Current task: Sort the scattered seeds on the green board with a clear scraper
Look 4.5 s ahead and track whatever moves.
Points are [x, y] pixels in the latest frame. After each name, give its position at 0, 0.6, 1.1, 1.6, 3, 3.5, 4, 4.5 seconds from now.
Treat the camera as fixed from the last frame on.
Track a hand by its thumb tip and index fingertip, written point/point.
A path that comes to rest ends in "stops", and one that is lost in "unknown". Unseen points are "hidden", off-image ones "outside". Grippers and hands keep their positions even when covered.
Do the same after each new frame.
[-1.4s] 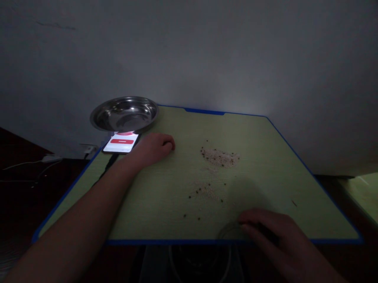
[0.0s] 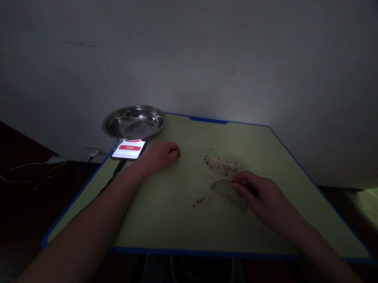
clear plastic protractor scraper: [225, 191] [260, 201] [253, 214] [188, 233] [219, 194] [233, 199] [223, 211] [223, 208]
right hand: [235, 183]/[234, 189] [269, 198]/[268, 203] [261, 206]/[260, 212] [202, 227]/[192, 229] [225, 183]/[221, 187] [234, 186]/[231, 190] [230, 204]/[226, 209] [230, 199]/[226, 203]

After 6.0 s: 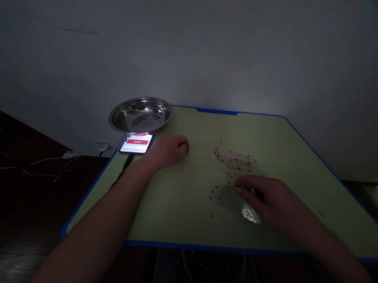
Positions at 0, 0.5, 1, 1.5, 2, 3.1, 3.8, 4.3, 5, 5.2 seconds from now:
clear plastic protractor scraper: [236, 203] [222, 202] [210, 228] [227, 227] [232, 202] [217, 198] [224, 205] [218, 207] stops
right hand: [238, 189]/[233, 190] [228, 190]/[223, 194] [214, 211]/[211, 217] [235, 217]/[229, 223] [239, 192]/[235, 195] [225, 188]/[222, 193] [229, 192]/[225, 196] [225, 196]/[221, 200] [227, 195]/[221, 199] [228, 196]/[223, 200]

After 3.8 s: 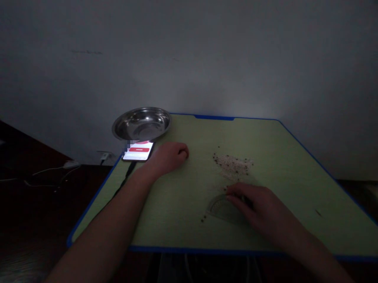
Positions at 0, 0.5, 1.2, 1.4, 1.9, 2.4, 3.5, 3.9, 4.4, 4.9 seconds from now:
clear plastic protractor scraper: [224, 208] [219, 211] [220, 210] [221, 209] [218, 211] [214, 236] [230, 223] [189, 219] [238, 174] [272, 154]
scattered seeds and grains: [233, 167] [233, 167] [233, 166] [233, 166] [233, 166] [233, 166] [233, 166] [233, 166] [226, 162] [231, 160]
right hand: [229, 196]/[225, 200] [225, 199]/[222, 204] [227, 199]/[222, 203] [228, 199]/[223, 203] [225, 200]/[220, 204] [219, 217]/[214, 224] [241, 213]/[240, 224] [200, 222]/[189, 217] [249, 173]/[239, 168] [280, 150]/[273, 148]

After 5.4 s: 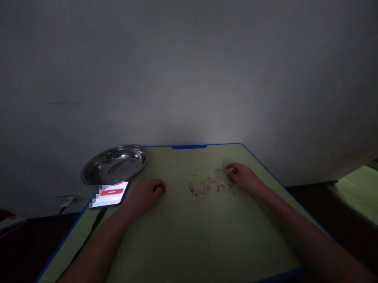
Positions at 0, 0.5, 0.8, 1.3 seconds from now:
clear plastic protractor scraper: [223, 174] [191, 177] [191, 193] [198, 195]
scattered seeds and grains: [209, 187] [205, 188] [198, 201] [201, 209]
right hand: [228, 172]/[224, 169] [194, 170]/[191, 170] [190, 187]/[185, 188] [198, 184]/[195, 186]

